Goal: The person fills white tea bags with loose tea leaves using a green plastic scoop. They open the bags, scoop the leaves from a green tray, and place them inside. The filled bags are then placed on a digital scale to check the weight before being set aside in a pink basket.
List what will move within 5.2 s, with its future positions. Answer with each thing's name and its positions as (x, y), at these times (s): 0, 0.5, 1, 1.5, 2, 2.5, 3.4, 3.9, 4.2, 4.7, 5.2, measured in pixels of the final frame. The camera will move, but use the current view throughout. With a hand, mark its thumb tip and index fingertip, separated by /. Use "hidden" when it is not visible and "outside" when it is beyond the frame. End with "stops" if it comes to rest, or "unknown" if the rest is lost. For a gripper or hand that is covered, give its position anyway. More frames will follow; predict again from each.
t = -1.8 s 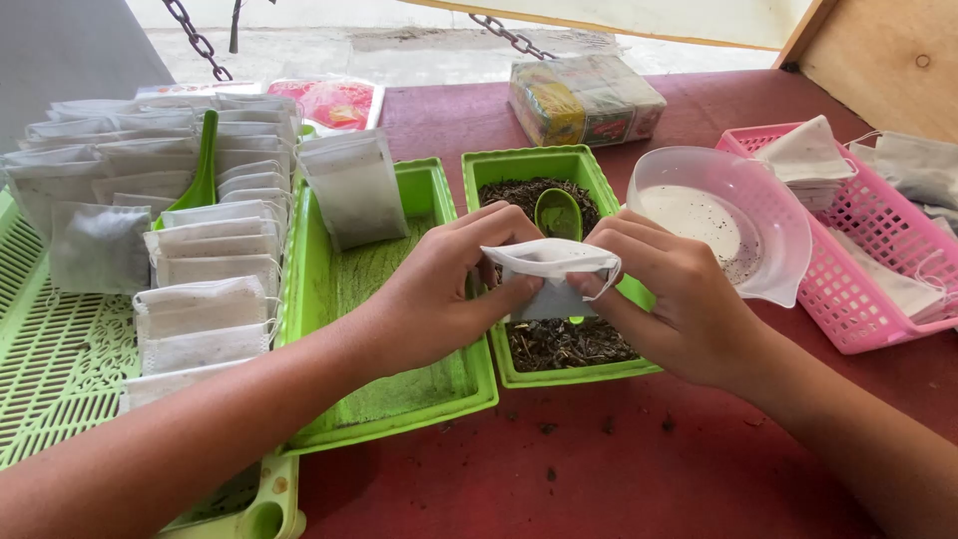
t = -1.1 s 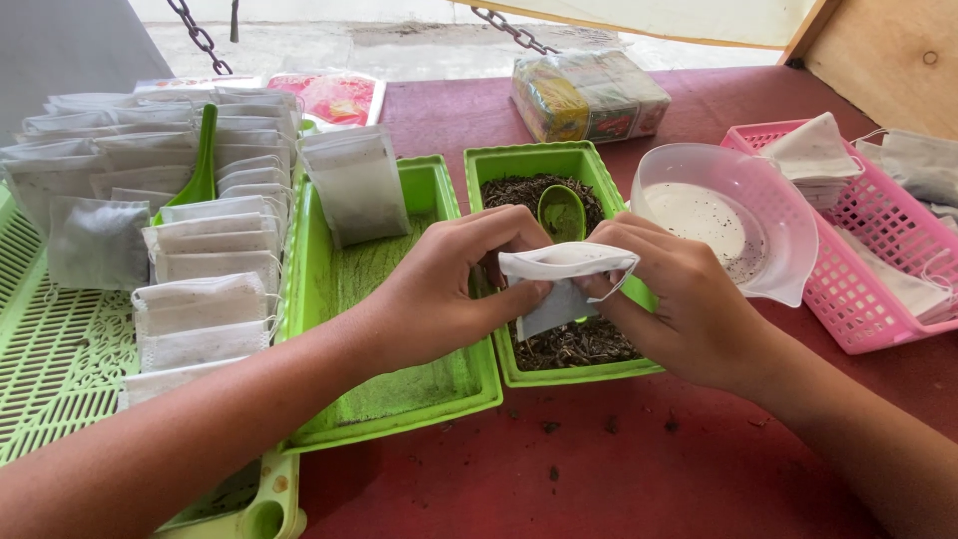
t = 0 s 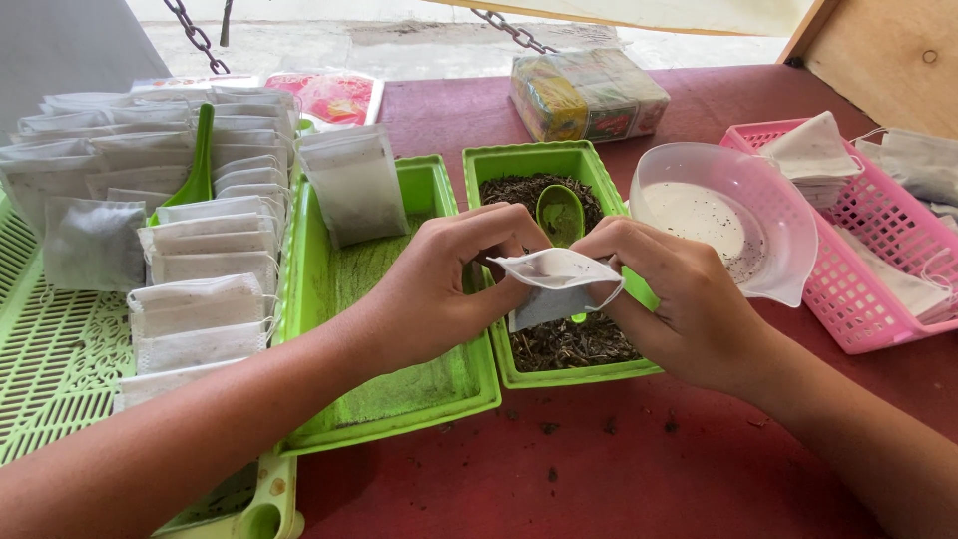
white drawstring tea bag: (557, 286) (554, 284) (551, 281) (540, 289) (553, 284) (560, 282) (567, 282) (568, 271) (569, 257) (567, 256) (565, 250)
left hand: (542, 266)/(541, 279) (540, 265)/(537, 274) (549, 267)/(531, 261) (548, 277)/(528, 277) (559, 294)/(538, 282) (567, 305)/(539, 273) (553, 266)/(511, 284) (548, 262)/(496, 272) (544, 251)/(501, 260) (555, 278)/(557, 262) (555, 273)/(541, 267)
right hand: (587, 279)/(572, 270) (588, 280)/(576, 267) (575, 286)/(574, 275) (565, 300)/(561, 279) (583, 287)/(577, 275) (579, 284)/(575, 285) (578, 283)/(588, 288) (586, 277)/(601, 264) (575, 284)/(578, 262) (576, 286)/(607, 249) (577, 281)/(566, 241)

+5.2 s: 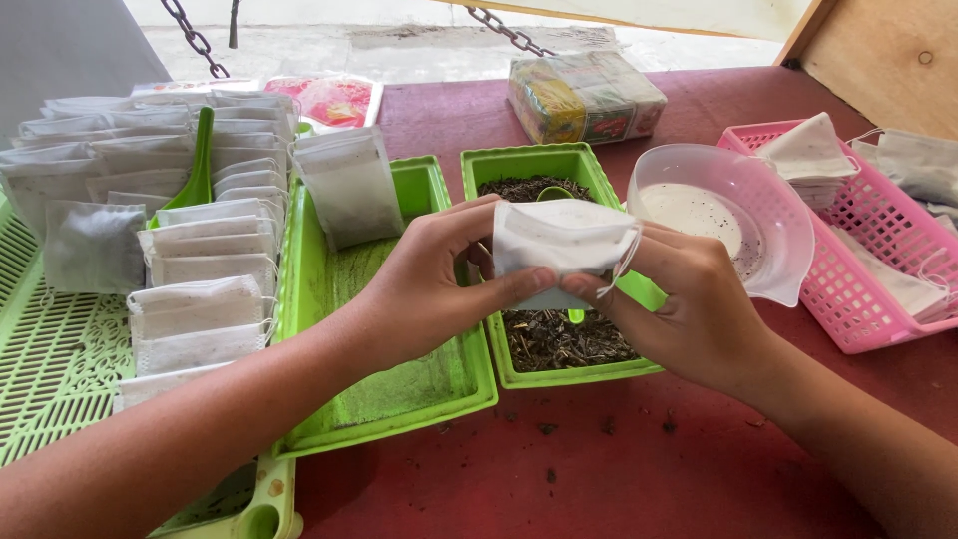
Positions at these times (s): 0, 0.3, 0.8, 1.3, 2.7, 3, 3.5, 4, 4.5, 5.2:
white drawstring tea bag: (561, 252) (568, 258) (558, 255) (565, 242) (582, 234) (575, 244) (582, 264) (583, 255) (580, 262) (613, 252)
left hand: (551, 275)/(537, 268) (563, 304)/(548, 280) (553, 297)/(564, 276) (557, 306)/(552, 287) (559, 301)/(564, 256) (555, 290)/(571, 241) (559, 303)/(568, 270) (564, 313)/(557, 285) (567, 289)/(563, 263) (587, 239)/(594, 213)
right hand: (573, 283)/(563, 242) (582, 281)/(578, 256) (571, 288)/(560, 248) (582, 275)/(570, 238) (583, 275)/(580, 255) (579, 288)/(570, 253) (574, 291)/(564, 262) (578, 283)/(578, 249) (604, 268)/(602, 260) (668, 244)/(651, 227)

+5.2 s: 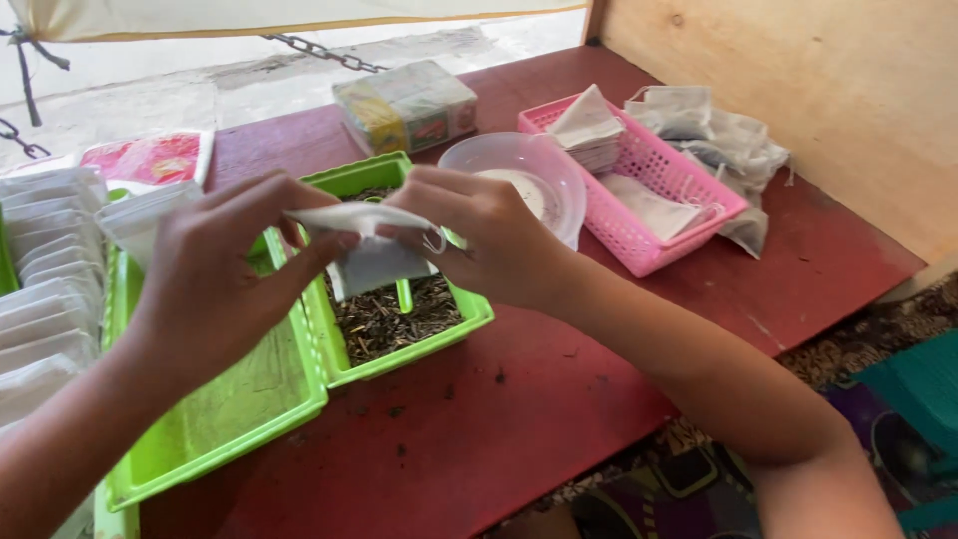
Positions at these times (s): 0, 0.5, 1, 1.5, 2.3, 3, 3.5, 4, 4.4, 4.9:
white drawstring tea bag: (371, 247) (506, 95) (347, 211) (169, 245) (165, 266) stops
white drawstring tea bag: (585, 118) (585, 118) (585, 118) (585, 118) (585, 118) (585, 118) (585, 118) (599, 133) (592, 98) (377, 161)
left hand: (343, 242)/(338, 219) (492, 114)/(496, 100) (318, 215)/(291, 199) (128, 257)/(130, 238) (173, 288)/(102, 223) (190, 321)/(186, 318) (487, 170)/(493, 153) (577, 142)/(592, 121) (611, 116)/(596, 82) (368, 183)/(331, 186)
right hand: (388, 232)/(377, 221) (524, 89)/(529, 101) (368, 210)/(376, 204) (184, 265)/(182, 257) (168, 291)/(208, 298) (304, 210)/(283, 208) (625, 149)/(592, 132) (629, 139)/(611, 128) (625, 90)/(619, 81) (512, 143)/(526, 103)

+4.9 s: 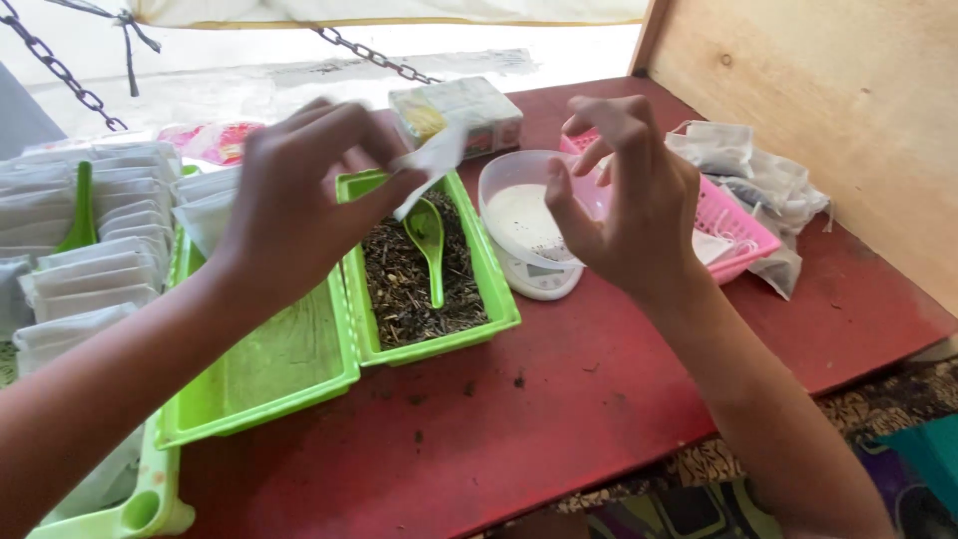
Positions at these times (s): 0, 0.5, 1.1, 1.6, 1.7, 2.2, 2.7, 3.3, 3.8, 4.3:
white drawstring tea bag: (431, 160) (345, 236) (356, 267) (381, 263) (373, 261) (374, 267) (373, 274) (357, 257) (342, 244) (330, 239)
green plastic scoop: (430, 244) (430, 244) (430, 244) (430, 244) (430, 244) (430, 244) (430, 244) (430, 244) (383, 203) (357, 196)
left hand: (424, 177)/(393, 176) (358, 259)/(321, 253) (385, 298)/(354, 238) (391, 306)/(373, 211) (386, 304)/(366, 200) (369, 312)/(374, 206) (376, 305)/(375, 241) (369, 283)/(346, 232) (356, 259)/(335, 229) (338, 255)/(329, 233)
right hand: (559, 155)/(578, 119) (385, 240)/(378, 224) (381, 254)/(377, 252) (409, 248)/(395, 240) (401, 259)/(390, 240) (389, 268)/(391, 263) (388, 273)/(386, 264) (396, 294)/(414, 284) (441, 230)/(433, 210) (426, 225)/(418, 208)

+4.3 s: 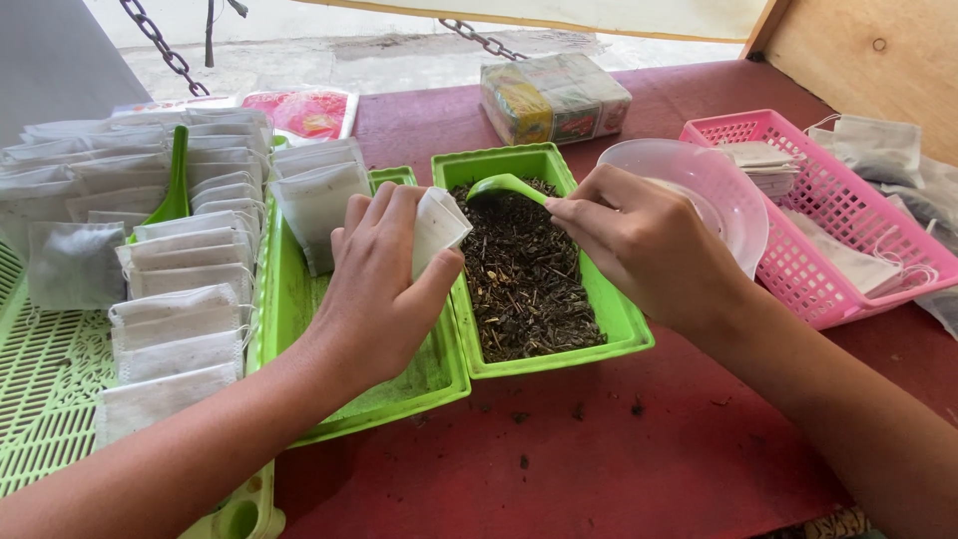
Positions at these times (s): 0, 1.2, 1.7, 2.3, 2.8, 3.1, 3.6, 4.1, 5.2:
white drawstring tea bag: (437, 231) (456, 251) (457, 250) (457, 250) (456, 249) (456, 247) (466, 268) (476, 284) (439, 242)
green plastic scoop: (519, 189) (544, 246) (545, 263) (543, 271) (548, 265) (553, 250) (564, 228) (548, 236) (491, 207)
left hand: (456, 252)/(441, 224) (482, 280)/(463, 205) (481, 279)/(464, 207) (481, 280)/(462, 204) (482, 279)/(462, 201) (483, 277)/(461, 199) (491, 300)/(481, 233) (504, 316)/(499, 260) (485, 249)/(484, 218)
right hand: (557, 224)/(549, 203) (596, 209)/(565, 206) (567, 213)/(555, 225) (566, 218)/(545, 228) (572, 208)/(550, 218) (585, 190)/(565, 200) (620, 143)/(602, 156) (581, 172)/(576, 182) (552, 213)/(577, 241)

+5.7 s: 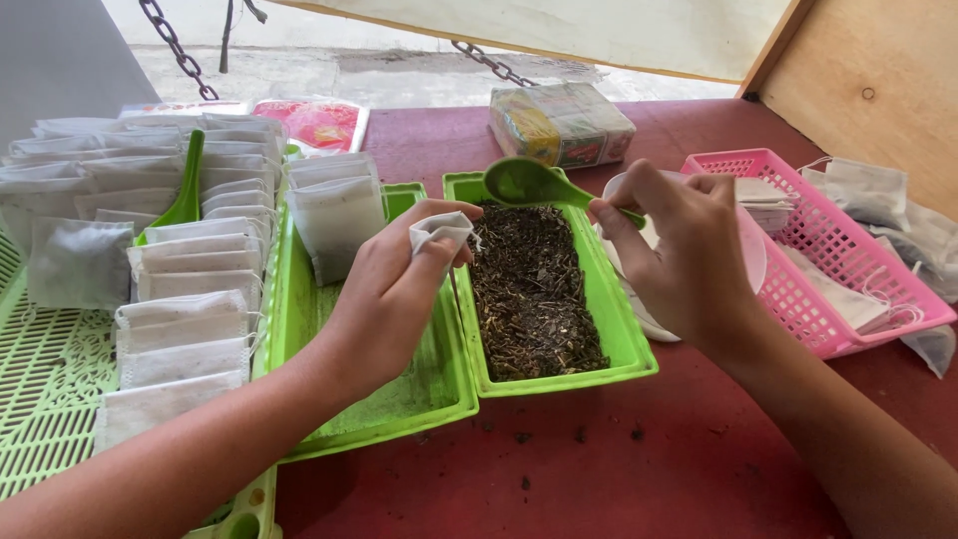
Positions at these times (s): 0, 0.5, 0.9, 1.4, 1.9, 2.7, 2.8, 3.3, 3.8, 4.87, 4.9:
white drawstring tea bag: (440, 238) (427, 257) (446, 254) (500, 277) (515, 231) (524, 212) (529, 217) (528, 226) (523, 238) (502, 249) (500, 247)
green plastic scoop: (551, 187) (530, 243) (607, 237) stops
left hand: (450, 236)/(483, 222) (423, 243)/(480, 219) (435, 243)/(487, 232) (495, 254)/(520, 246) (502, 283)/(502, 252) (499, 283)/(469, 278) (497, 285)/(463, 278) (508, 288)/(482, 276) (510, 285)/(511, 245) (510, 293)/(511, 247) (510, 293)/(511, 246)
right hand: (593, 212)/(617, 217) (569, 237)/(589, 237) (553, 253)/(551, 226) (522, 306)/(536, 290) (543, 272)/(545, 265) (538, 284)/(535, 284) (535, 290)/(536, 263) (538, 284)/(532, 272) (539, 278)/(527, 263) (531, 288)/(525, 287) (532, 288)/(524, 284)

